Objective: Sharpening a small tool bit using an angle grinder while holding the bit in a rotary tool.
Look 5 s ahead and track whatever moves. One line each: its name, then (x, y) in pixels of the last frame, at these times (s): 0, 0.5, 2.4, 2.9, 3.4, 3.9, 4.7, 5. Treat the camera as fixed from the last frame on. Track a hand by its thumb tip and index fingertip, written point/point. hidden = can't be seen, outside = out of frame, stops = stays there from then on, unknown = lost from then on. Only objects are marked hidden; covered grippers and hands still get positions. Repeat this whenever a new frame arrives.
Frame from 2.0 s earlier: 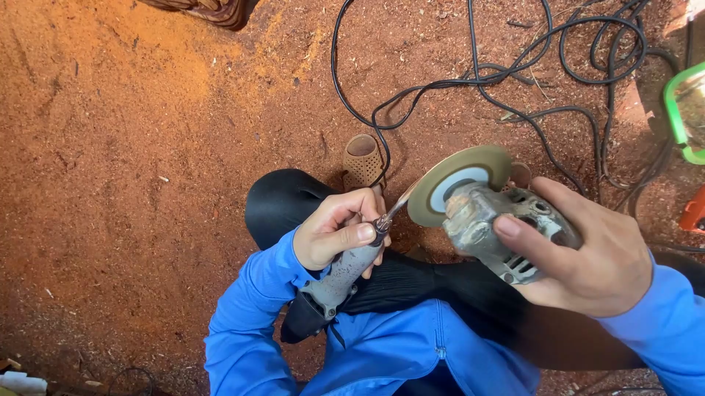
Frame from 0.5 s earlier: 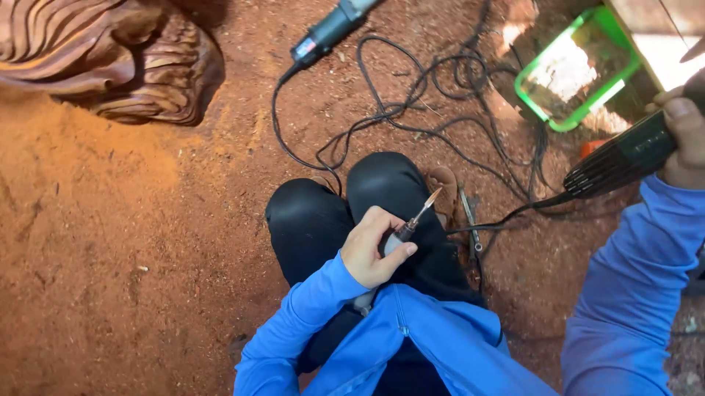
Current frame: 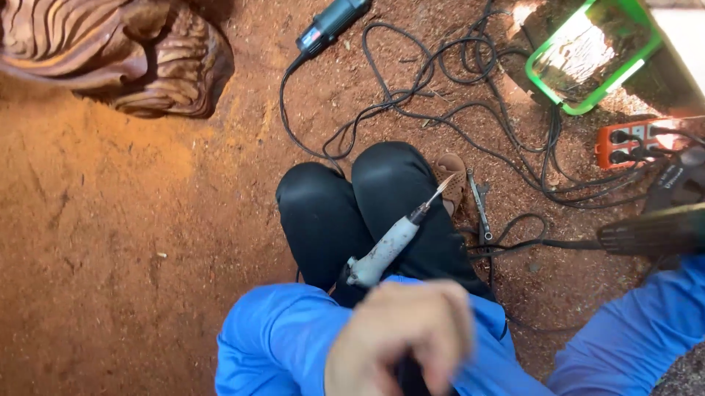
angle grinder with gold disc: (664, 183) (679, 237) (612, 145) (587, 135) (469, 179) (440, 197) (448, 189) (443, 202)
gray rotary tool with pointed bit: (383, 253) (383, 253) (347, 273) stops
left hand: (451, 367)/(429, 388) (485, 373)/(445, 337) (352, 216)/(362, 217) (349, 222)/(354, 219) (356, 224)/(353, 217) (360, 224)/(356, 218) (363, 230)/(358, 224) (364, 232)/(359, 224)

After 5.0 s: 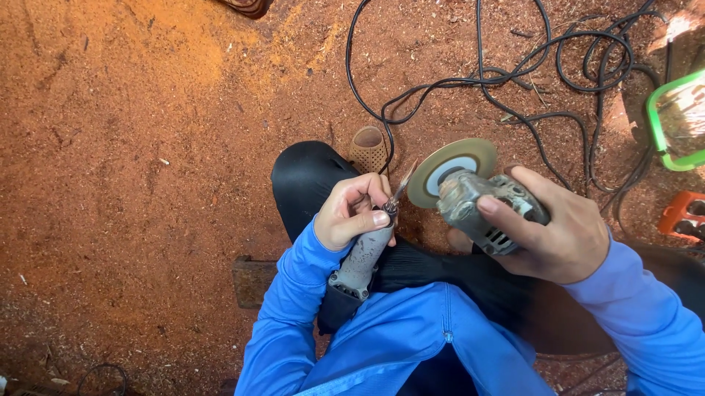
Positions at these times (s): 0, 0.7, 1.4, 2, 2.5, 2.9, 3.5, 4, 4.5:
angle grinder with gold disc: (480, 205) (477, 205) (489, 194) (475, 191) (479, 176) (462, 189) (471, 186) (479, 177) (472, 183)
left hand: (384, 219)/(379, 209) (383, 220)/(378, 210) (381, 221)/(377, 210) (373, 213)/(368, 204) (373, 204)/(367, 197) (375, 202)/(370, 195) (375, 206)/(370, 197) (376, 207)/(369, 197) (379, 211)/(371, 201)
right hand: (495, 236)/(482, 203) (469, 235)/(476, 202) (492, 234)/(494, 188) (470, 231)/(480, 184) (483, 206)/(484, 164) (472, 220)/(462, 181) (480, 211)/(473, 174) (485, 209)/(482, 164) (477, 215)/(479, 168)

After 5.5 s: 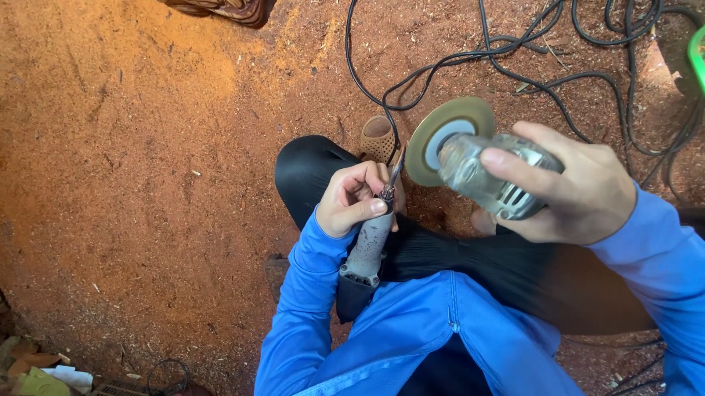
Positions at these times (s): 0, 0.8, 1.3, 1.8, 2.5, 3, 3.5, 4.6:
angle grinder with gold disc: (485, 172) (481, 186) (478, 184) (495, 179) (484, 181) (485, 180) (477, 189) (491, 177)
right hand: (487, 210)/(489, 156) (503, 219)/(478, 189) (498, 213)/(478, 181) (492, 215)/(494, 173) (490, 215)/(490, 170) (493, 211)/(490, 169) (503, 219)/(479, 188) (490, 213)/(490, 178)

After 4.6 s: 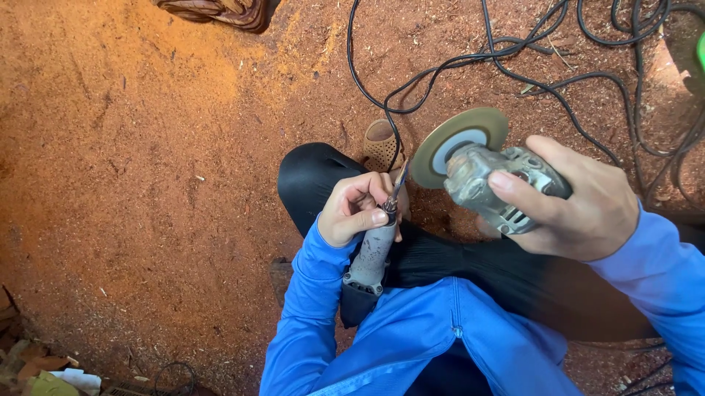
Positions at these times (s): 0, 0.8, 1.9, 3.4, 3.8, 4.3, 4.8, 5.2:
angle grinder with gold disc: (493, 181) (481, 194) (493, 202) (500, 184) (490, 195) (489, 202) (503, 194) (505, 179)
right hand: (494, 216)/(492, 183) (517, 230)/(483, 197) (528, 226)/(483, 211) (496, 222)/(492, 188) (526, 224)/(484, 202) (526, 235)/(485, 211) (538, 228)/(499, 192) (530, 221)/(508, 163)

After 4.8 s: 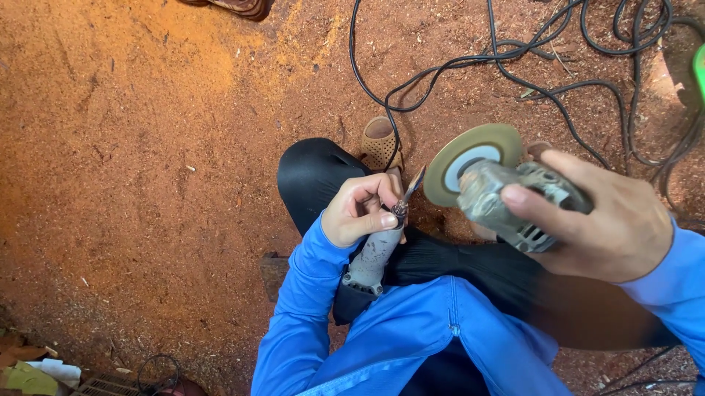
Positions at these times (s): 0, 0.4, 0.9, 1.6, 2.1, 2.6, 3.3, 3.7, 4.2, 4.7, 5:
angle grinder with gold disc: (507, 198) (511, 183) (503, 194) (518, 179) (533, 179) (500, 207) (486, 205) (513, 182) (485, 209) (504, 188) (494, 205)
right hand: (539, 233)/(505, 196) (532, 226)/(516, 167) (531, 231)/(504, 190) (542, 225)/(526, 160) (553, 219)/(546, 162) (533, 244)/(495, 216) (521, 243)/(481, 211) (535, 224)/(518, 171) (516, 238)/(479, 217) (521, 227)/(506, 182) (526, 241)/(490, 215)

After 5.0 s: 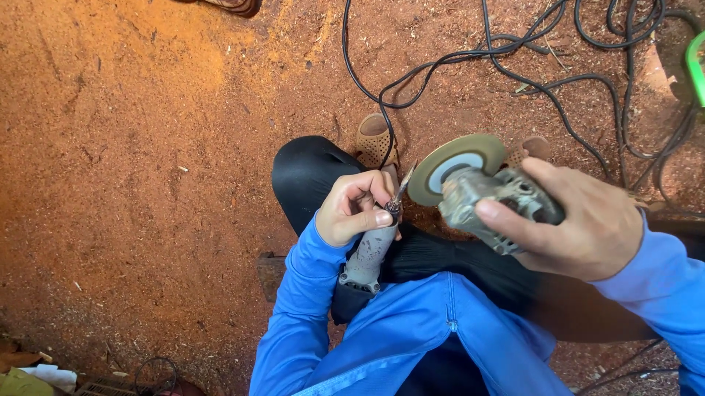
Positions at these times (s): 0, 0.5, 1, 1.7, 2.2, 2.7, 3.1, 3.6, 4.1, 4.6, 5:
angle grinder with gold disc: (489, 201) (504, 186) (497, 187) (491, 200) (489, 201) (491, 201) (506, 185) (511, 180) (507, 176) (509, 178) (489, 214)
right hand: (522, 237)/(485, 211) (506, 219)/(501, 187) (506, 220)/(495, 191) (520, 240)/(489, 208) (518, 233)/(486, 208) (526, 237)/(490, 208) (507, 225)/(506, 185) (523, 230)/(515, 172) (521, 223)/(512, 162) (534, 225)/(516, 166) (516, 247)/(484, 221)

